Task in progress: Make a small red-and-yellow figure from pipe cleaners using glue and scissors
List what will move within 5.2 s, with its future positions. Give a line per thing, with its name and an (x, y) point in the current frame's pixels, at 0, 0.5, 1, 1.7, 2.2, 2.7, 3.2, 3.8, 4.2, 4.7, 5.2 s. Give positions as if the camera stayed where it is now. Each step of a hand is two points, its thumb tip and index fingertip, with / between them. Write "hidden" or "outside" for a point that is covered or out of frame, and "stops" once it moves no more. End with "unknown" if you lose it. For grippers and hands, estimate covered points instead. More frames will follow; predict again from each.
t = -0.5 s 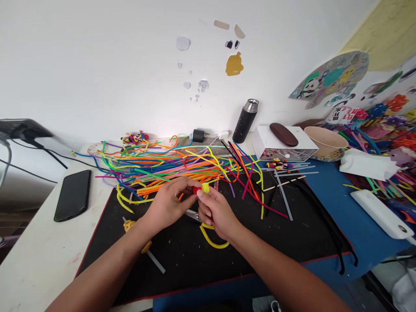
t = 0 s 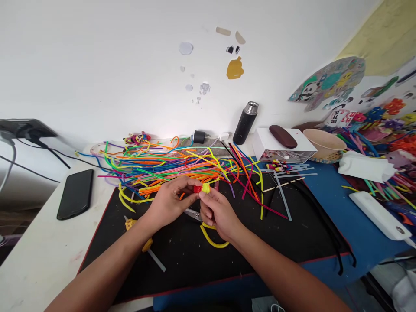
red-and-yellow pipe cleaner figure: (202, 189) (201, 189) (204, 188) (204, 190) (205, 191) (180, 167) (151, 157) (142, 156) (145, 158) (139, 156) (148, 161)
yellow hot glue gun: (132, 226) (132, 226) (132, 226) (132, 226) (132, 226) (132, 226) (119, 242) (117, 242) (115, 247) (116, 247) (192, 188)
left hand: (197, 193)/(200, 188) (196, 192)/(202, 190) (201, 195)/(203, 182) (200, 195)/(202, 189) (200, 197)/(204, 191) (181, 176)/(176, 168) (152, 166)/(147, 156) (140, 166)/(139, 156) (144, 167)/(142, 158) (138, 167)/(134, 156) (145, 169)/(139, 158)
right hand: (199, 191)/(200, 198) (208, 186)/(209, 200) (205, 188)/(209, 198) (207, 188)/(210, 201) (206, 188)/(207, 200) (189, 206)/(189, 212) (144, 248)/(147, 226) (151, 232)/(153, 225) (146, 248)/(153, 232) (143, 254)/(147, 239) (198, 189)/(196, 189)

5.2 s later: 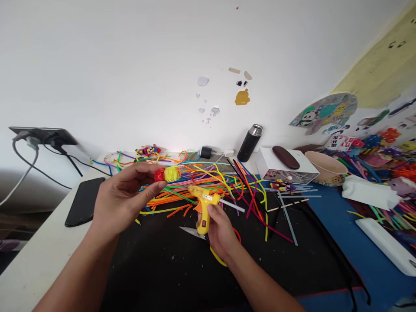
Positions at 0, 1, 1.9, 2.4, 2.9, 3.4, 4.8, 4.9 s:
red-and-yellow pipe cleaner figure: (167, 175) (175, 174) (186, 176) (186, 179) stops
yellow hot glue gun: (206, 203) (208, 179) (211, 192) stops
left hand: (164, 183)/(160, 171) (177, 184)/(169, 174) (184, 182)/(182, 176) (184, 184)/(182, 178) stops
right hand: (207, 204)/(203, 204) (207, 175)/(197, 190) (204, 191)/(198, 206) (207, 190)/(203, 207) (205, 191)/(204, 209) stops

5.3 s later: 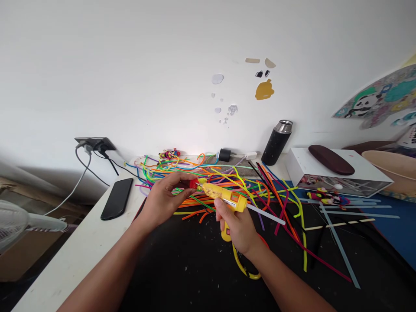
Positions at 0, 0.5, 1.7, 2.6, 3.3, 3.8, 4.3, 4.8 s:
red-and-yellow pipe cleaner figure: (198, 184) (198, 183) (197, 183) (196, 182) (198, 182) (211, 195) stops
yellow hot glue gun: (226, 200) (226, 200) (226, 200) (226, 199) (235, 190) (230, 190) (228, 193) (228, 193)
left hand: (195, 189)/(197, 181) (194, 189)/(195, 180) (193, 189)/(195, 181) (193, 187)/(195, 179) (195, 187)/(195, 181) (206, 200)/(209, 192) (209, 202)/(212, 194) (211, 202)/(212, 194)
right hand: (215, 197)/(219, 221) (214, 197)/(219, 220) (215, 197)/(220, 221) (215, 197)/(219, 220) (228, 186)/(222, 203) (220, 189)/(213, 194) (216, 194)/(208, 199) (214, 194)/(208, 199)

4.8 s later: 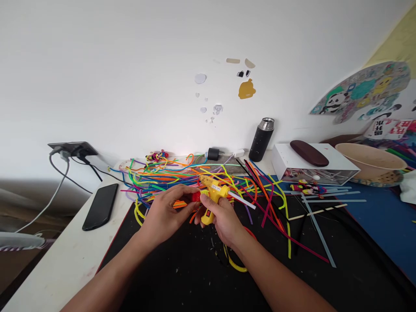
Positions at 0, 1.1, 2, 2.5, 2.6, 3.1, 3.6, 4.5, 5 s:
left hand: (198, 202)/(199, 194) (201, 203)/(201, 198) (201, 203)/(202, 197) (201, 204)/(202, 198) (201, 204)/(203, 199) (202, 205)/(202, 199) (202, 205)/(202, 198) (206, 212)/(204, 201) (201, 204)/(203, 198)
right hand: (200, 194)/(195, 199) (198, 196)/(199, 207) (199, 196)/(202, 210) (200, 196)/(205, 212) (200, 196)/(204, 212) (199, 197)/(205, 212) (201, 197)/(206, 210) (200, 198)/(208, 212) (196, 202)/(201, 207)

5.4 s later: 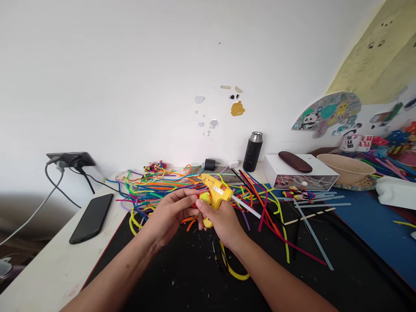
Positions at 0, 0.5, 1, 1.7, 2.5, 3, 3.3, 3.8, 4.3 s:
right hand: (196, 199)/(199, 206) (197, 198)/(200, 206) (196, 199)/(202, 209) (198, 199)/(203, 203) (197, 201)/(201, 208) (204, 193)/(207, 210) (205, 192)/(207, 206) stops

